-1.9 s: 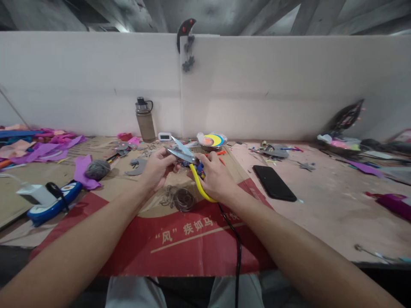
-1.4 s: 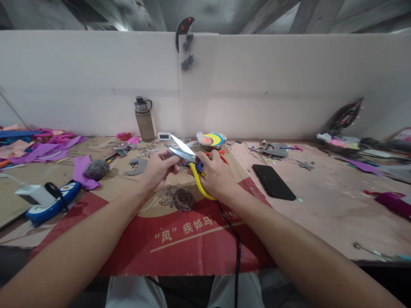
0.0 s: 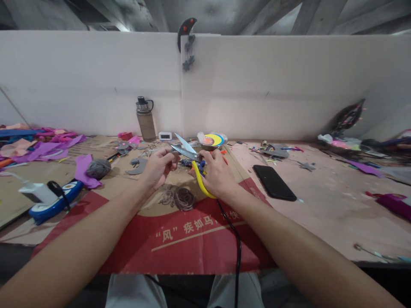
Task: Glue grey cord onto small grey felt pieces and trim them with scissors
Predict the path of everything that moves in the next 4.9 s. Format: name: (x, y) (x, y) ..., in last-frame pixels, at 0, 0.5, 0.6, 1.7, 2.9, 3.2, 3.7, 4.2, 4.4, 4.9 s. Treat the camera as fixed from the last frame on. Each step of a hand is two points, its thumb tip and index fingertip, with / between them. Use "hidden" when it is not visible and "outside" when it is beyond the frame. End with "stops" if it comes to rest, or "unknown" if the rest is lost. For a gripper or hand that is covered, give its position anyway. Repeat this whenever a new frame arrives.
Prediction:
yellow and red handled scissors: (196, 159) (208, 148) (209, 146) hidden (198, 155) (196, 159) (196, 160) (199, 154) (206, 148) (214, 149)
small grey felt star: (176, 153) (186, 155) (188, 156) (179, 152) (178, 152) (178, 153) (180, 156) (180, 154) (186, 157) (193, 162)
left hand: (179, 155)/(176, 154) (186, 156)/(182, 162) (188, 158)/(185, 165) (178, 154)/(177, 154) (178, 152)/(175, 154) (178, 154)/(175, 154) (181, 154)/(179, 155) (180, 153)/(178, 153) (185, 156)/(184, 156) (194, 164)/(190, 165)
right hand: (192, 169)/(198, 154) (198, 157)/(200, 152) (198, 156)/(200, 150) unknown

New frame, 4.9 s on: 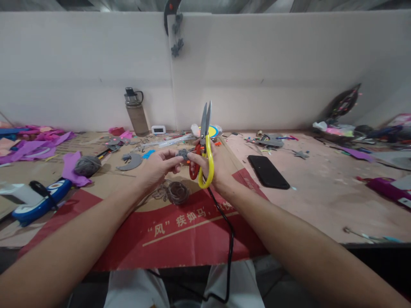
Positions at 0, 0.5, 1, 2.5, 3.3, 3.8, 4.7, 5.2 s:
yellow and red handled scissors: (205, 141) (186, 153) (188, 153) (196, 140) (195, 139) (191, 144) (184, 153) (185, 153)
small grey felt star: (184, 155) (167, 150) (170, 150) (175, 154) (170, 150) (169, 150) (164, 147) (163, 145)
left hand: (184, 157)/(180, 159) (170, 151)/(168, 149) (171, 149)/(168, 150) (173, 157)/(173, 156) (173, 152)/(169, 152) (170, 152)/(166, 152) (167, 149)/(164, 149) (165, 147)/(160, 150)
right hand: (188, 151)/(191, 140) (191, 163)/(188, 148) (192, 160)/(190, 148) (188, 151)/(189, 142) (185, 149)/(189, 144) unknown

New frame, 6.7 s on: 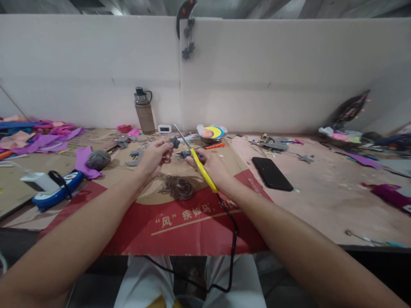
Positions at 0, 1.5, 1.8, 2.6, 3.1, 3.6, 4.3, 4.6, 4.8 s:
small grey felt star: (175, 142) (176, 143) (176, 143) (177, 143) (177, 143) (175, 142) (165, 139) stops
left hand: (176, 144)/(170, 147) (177, 144)/(172, 145) (177, 144)/(172, 146) (177, 145)/(172, 145) (177, 145)/(170, 147) (175, 143)/(174, 145) (165, 139)/(163, 141) stops
right hand: (186, 159)/(189, 159) (185, 162)/(191, 165) (184, 162)/(190, 165) (186, 160)/(190, 164) (186, 158)/(190, 164) (190, 157)/(192, 154) (200, 158)/(198, 148) (202, 160)/(197, 149) (205, 160)/(198, 149)

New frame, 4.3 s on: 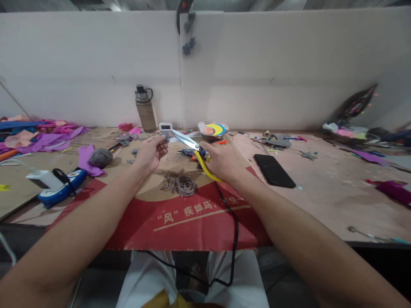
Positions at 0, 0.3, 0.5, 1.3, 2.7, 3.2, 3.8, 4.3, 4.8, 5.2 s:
left hand: (166, 136)/(164, 139) (166, 136)/(166, 138) (165, 136)/(166, 138) (167, 138)/(163, 139) (170, 137)/(169, 135) (169, 138)/(171, 132) (175, 138)/(171, 128) (168, 129)/(171, 135) (171, 134)/(169, 135) (177, 138)/(175, 138)
right hand: (201, 155)/(199, 146) (204, 157)/(198, 146) (207, 157)/(199, 147) (198, 152)/(201, 145) (201, 156)/(196, 146) (199, 154)/(198, 146) (201, 156)/(197, 148) (201, 157)/(197, 149) (194, 156)/(196, 146) (193, 158)/(196, 147)

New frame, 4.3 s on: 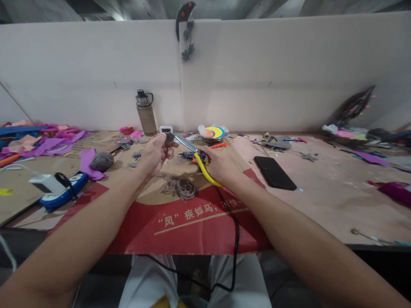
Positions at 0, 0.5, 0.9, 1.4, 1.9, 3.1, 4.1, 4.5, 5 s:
left hand: (168, 133)/(172, 139) (172, 137)/(170, 139) (178, 142)/(176, 142) (178, 144)/(178, 143) (178, 144)/(178, 145) (179, 143)/(176, 145) (173, 139)/(168, 139) stops
right hand: (201, 160)/(197, 151) (195, 159)/(197, 149) (193, 161)/(196, 150) (192, 162)/(195, 152) (192, 162)/(195, 154) (195, 157)/(198, 153) (201, 160)/(198, 153) stops

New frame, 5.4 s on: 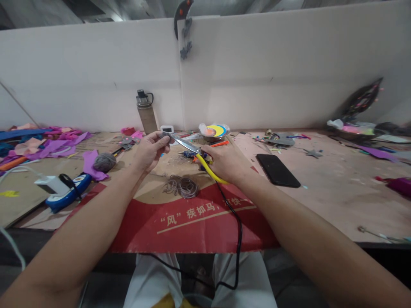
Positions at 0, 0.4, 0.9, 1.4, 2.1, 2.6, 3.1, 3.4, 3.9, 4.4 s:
yellow and red handled scissors: (198, 152) (199, 152) (199, 152) (199, 152) (200, 152) (203, 145) (199, 153) stops

